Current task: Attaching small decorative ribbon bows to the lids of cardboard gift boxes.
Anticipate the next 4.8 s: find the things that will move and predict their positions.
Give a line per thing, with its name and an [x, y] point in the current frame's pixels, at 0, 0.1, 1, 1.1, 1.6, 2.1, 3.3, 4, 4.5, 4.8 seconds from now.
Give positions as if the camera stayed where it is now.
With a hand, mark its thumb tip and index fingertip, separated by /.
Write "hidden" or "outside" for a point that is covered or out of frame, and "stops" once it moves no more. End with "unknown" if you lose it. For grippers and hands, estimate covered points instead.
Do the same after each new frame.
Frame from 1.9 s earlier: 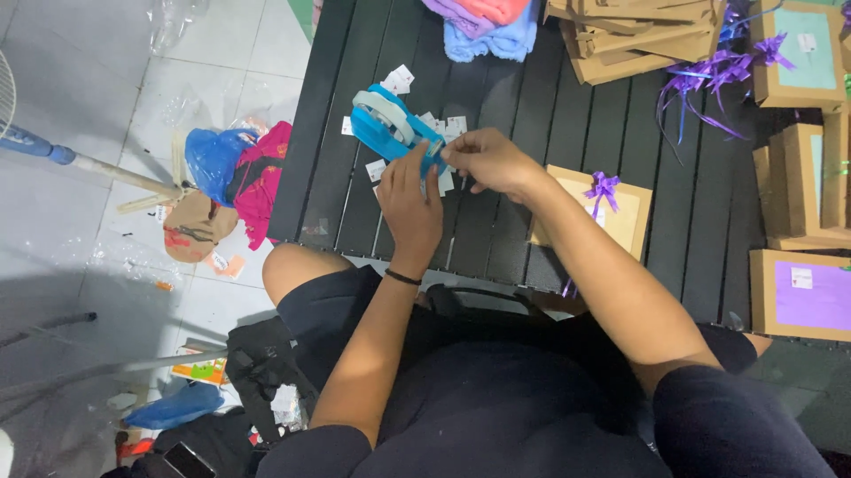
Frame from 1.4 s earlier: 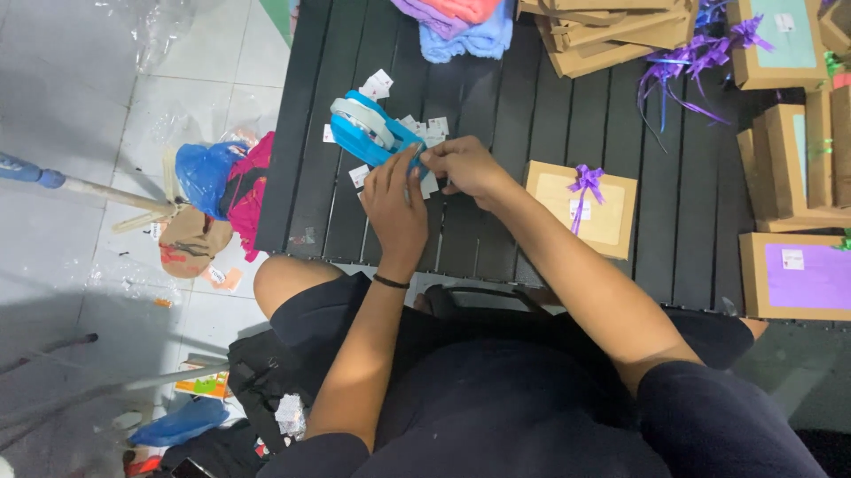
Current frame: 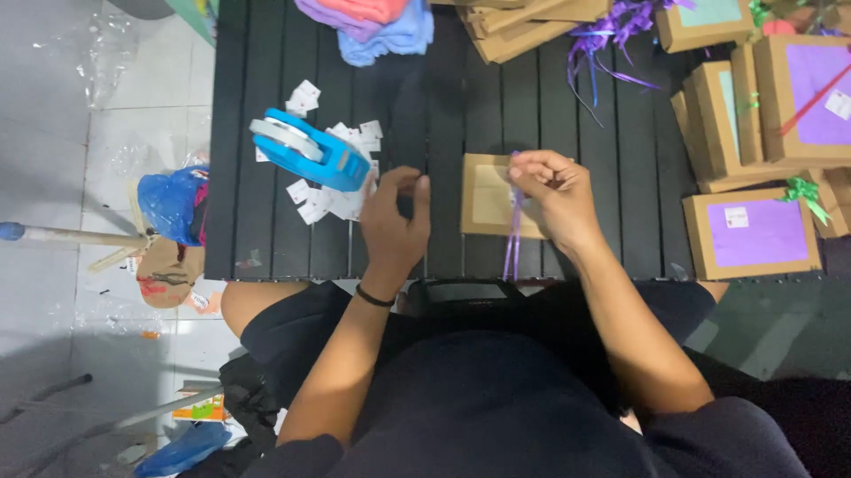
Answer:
left hand: [423, 179]/[417, 176] [457, 172]/[453, 163] [510, 166]/[502, 155] [502, 161]/[496, 150] [500, 158]/[496, 147] [504, 168]/[511, 157] [505, 159]/[506, 148] [507, 157]/[508, 145] [503, 157]/[504, 148] [502, 159]/[503, 150]
right hand: [510, 172]/[512, 158] [512, 173]/[516, 161] [531, 179]/[542, 164] [540, 171]/[546, 154] [521, 168]/[522, 155] [519, 167]/[522, 158] [527, 158]/[527, 155] [525, 166]/[519, 156] stops

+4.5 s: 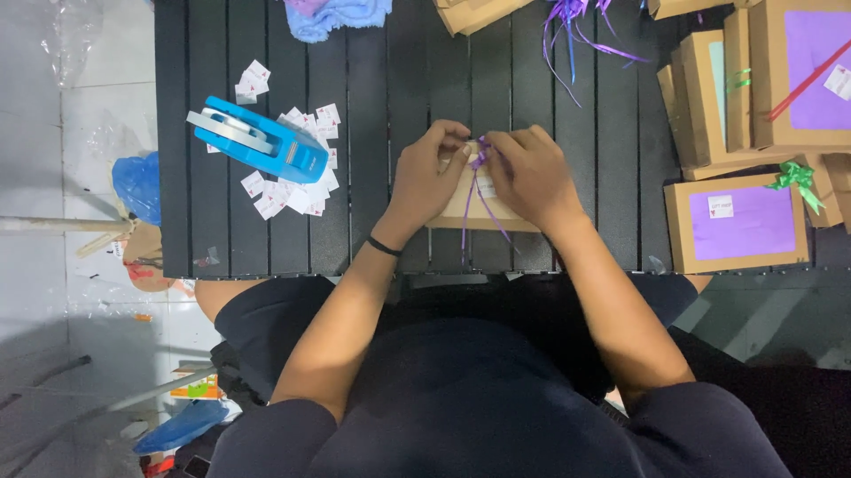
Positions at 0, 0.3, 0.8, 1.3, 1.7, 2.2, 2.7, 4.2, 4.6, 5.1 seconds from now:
left hand: [466, 146]/[467, 135] [466, 149]/[467, 138] [465, 149]/[467, 139] [464, 150]/[467, 141] [466, 150]/[473, 140] [465, 158]/[477, 145] [464, 164]/[473, 155] [446, 188]/[460, 172] [441, 206]/[448, 177] [455, 231]/[460, 204]

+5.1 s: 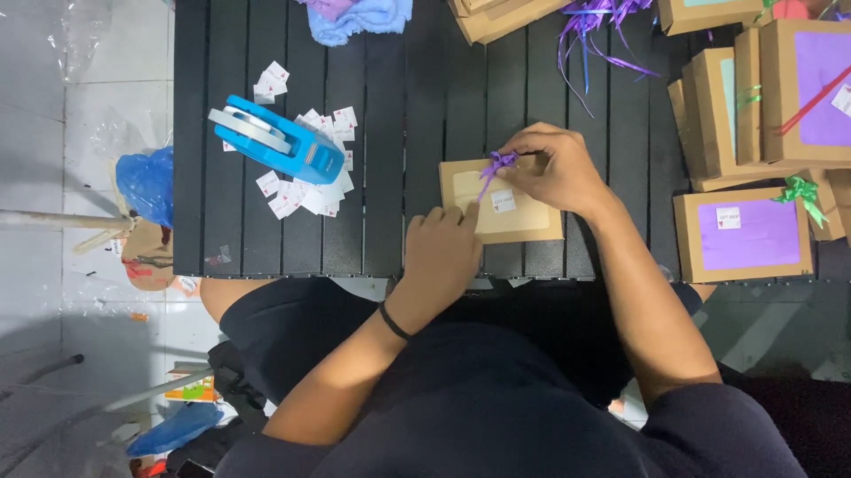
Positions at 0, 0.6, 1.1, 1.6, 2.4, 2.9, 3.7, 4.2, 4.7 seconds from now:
left hand: [471, 236]/[475, 210] [489, 244]/[500, 220] [474, 200]/[494, 170] [475, 198]/[494, 171] [482, 170]/[486, 157] stops
right hand: [499, 172]/[497, 155] [504, 197]/[512, 161] [508, 207]/[506, 201] [507, 182]/[509, 166] stops

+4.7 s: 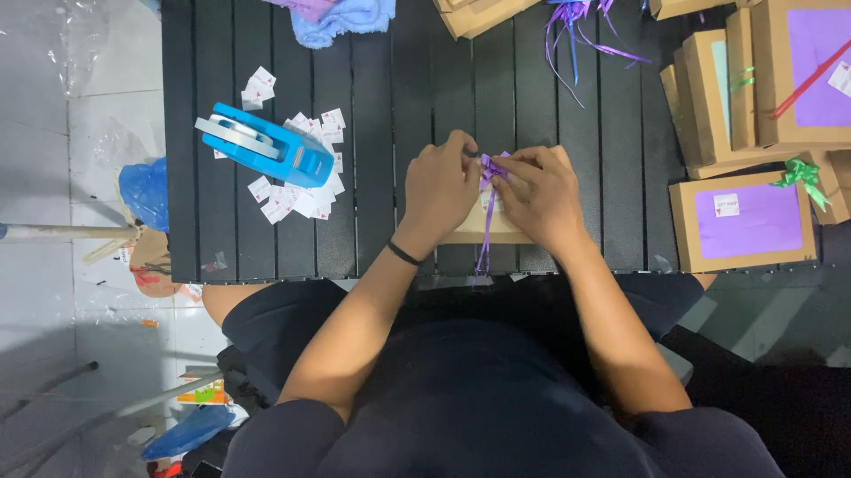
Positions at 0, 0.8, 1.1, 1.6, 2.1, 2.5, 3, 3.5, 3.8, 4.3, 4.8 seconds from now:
cardboard gift box with cream window: [489, 202] [490, 202] [491, 201] [491, 201] [492, 201] [492, 202] [492, 200] [494, 198] [495, 201] [489, 187] [481, 163]
purple ribbon bow: [492, 167] [495, 165] [494, 166] [494, 165] [495, 166] [495, 166] [495, 166] [496, 168] [495, 171] [492, 155] [488, 129]
left hand: [474, 163]/[473, 152] [477, 165]/[476, 156] [477, 168]/[475, 158] [475, 169]/[481, 161] [478, 174]/[478, 168] [470, 180]/[478, 168] [467, 181]/[477, 167] [461, 178]/[449, 154] [478, 214]/[489, 188] [464, 187]/[461, 142] [453, 171]/[433, 127]
right hand: [497, 176]/[494, 160] [499, 177]/[505, 148] [498, 176]/[507, 148] [497, 176]/[509, 149] [501, 177]/[511, 150] [499, 176]/[510, 151] [517, 169]/[516, 149] [551, 164]/[562, 155] [541, 169]/[555, 158] [538, 173]/[555, 158] [527, 181]/[545, 147]

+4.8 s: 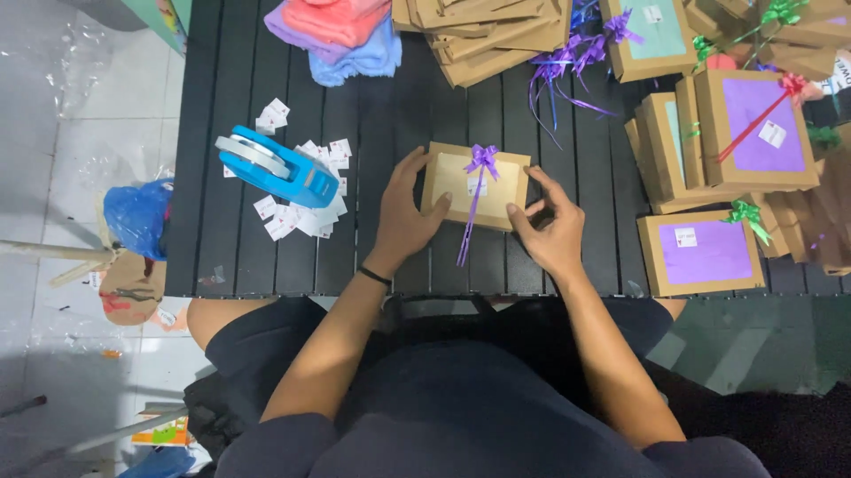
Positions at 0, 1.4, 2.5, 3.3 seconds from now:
cardboard gift box with cream window: [475, 187] [472, 193] [453, 228] [462, 252]
purple ribbon bow: [481, 159] [479, 163] [459, 196] [462, 220]
left hand: [449, 194]/[432, 154] [456, 236]/[477, 219] [473, 237]/[474, 229] [464, 242]/[465, 236]
right hand: [514, 206]/[530, 177] [510, 206]/[522, 192] [494, 243]/[501, 222] [474, 244]/[478, 235]

